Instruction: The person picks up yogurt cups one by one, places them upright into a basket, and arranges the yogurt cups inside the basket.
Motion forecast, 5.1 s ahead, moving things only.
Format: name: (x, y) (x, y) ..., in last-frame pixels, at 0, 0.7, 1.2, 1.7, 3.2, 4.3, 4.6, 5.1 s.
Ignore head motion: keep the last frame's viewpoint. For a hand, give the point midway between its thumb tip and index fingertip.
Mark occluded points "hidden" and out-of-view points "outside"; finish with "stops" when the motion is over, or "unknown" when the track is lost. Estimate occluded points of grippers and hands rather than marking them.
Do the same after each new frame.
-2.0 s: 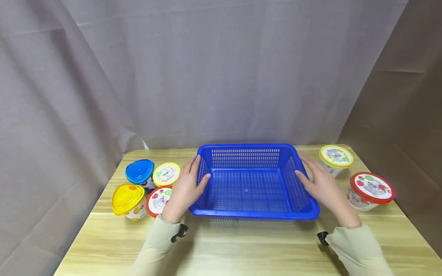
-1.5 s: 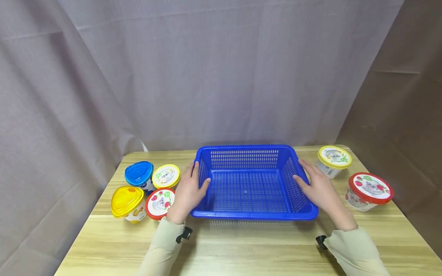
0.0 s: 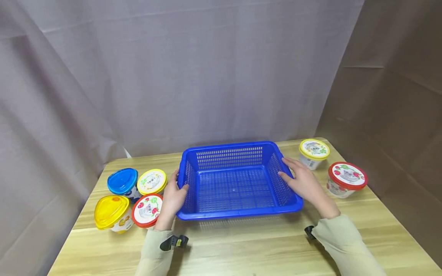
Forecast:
red-lidded strawberry yogurt cup: (345, 180) (345, 180) (345, 180) (344, 179) (344, 180) (356, 174) (350, 168) (331, 156)
right hand: (288, 164) (326, 158) (351, 164) (354, 170) (355, 174) (369, 167) (362, 161) (343, 148)

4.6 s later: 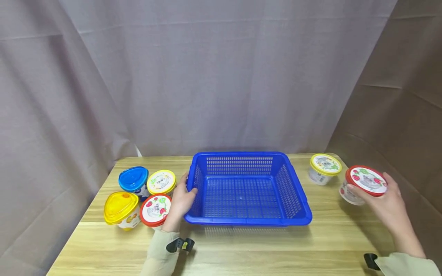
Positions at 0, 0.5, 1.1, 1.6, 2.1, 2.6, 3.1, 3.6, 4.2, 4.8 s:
red-lidded strawberry yogurt cup: (363, 185) (343, 170) (322, 157) (301, 152) (279, 148) (258, 148) (234, 154) (219, 161) (214, 165) (211, 171)
right hand: (376, 179) (356, 164) (333, 151) (311, 144) (289, 140) (267, 142) (242, 148) (227, 155) (221, 158) (218, 165)

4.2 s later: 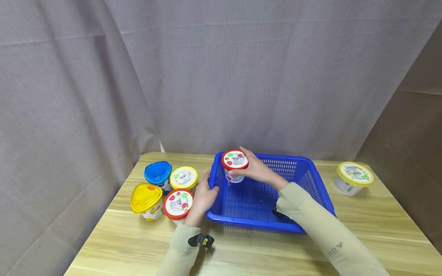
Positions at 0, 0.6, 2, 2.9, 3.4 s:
red-lidded strawberry yogurt cup: (235, 166) (232, 171) (232, 175) stops
right hand: (243, 159) (239, 165) (239, 170) (245, 166) (261, 154)

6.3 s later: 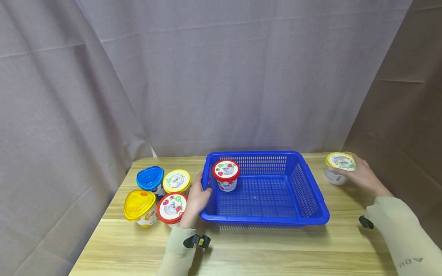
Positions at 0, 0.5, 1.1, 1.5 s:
round yellow-lidded yogurt cup: (340, 167) (340, 167) (336, 154) (330, 143)
right hand: (346, 161) (346, 161) (344, 147) (340, 136)

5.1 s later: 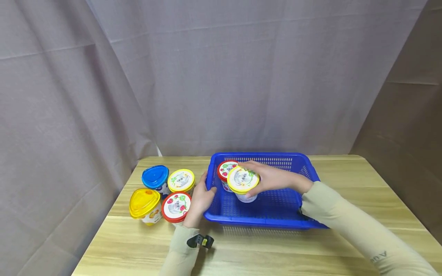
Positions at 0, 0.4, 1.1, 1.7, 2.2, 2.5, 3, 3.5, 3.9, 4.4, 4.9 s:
round yellow-lidded yogurt cup: (244, 183) (239, 188) (235, 194) (231, 199) stops
right hand: (248, 179) (244, 184) (241, 190) (237, 196) (236, 198) (236, 197) (237, 196) (247, 189) (262, 181) (283, 174) (302, 168)

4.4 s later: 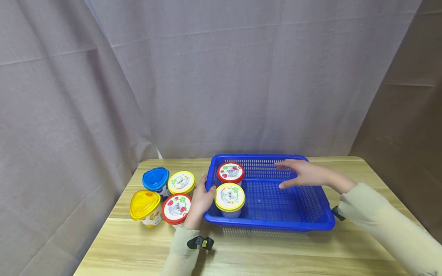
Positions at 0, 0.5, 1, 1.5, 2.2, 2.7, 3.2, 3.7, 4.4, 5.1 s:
left hand: (218, 178) (218, 178) (218, 179) (218, 179) (218, 178) (218, 178) (218, 177) (216, 171) (165, 178) (156, 190)
right hand: (283, 175) (302, 170) (313, 171) (317, 176) stops

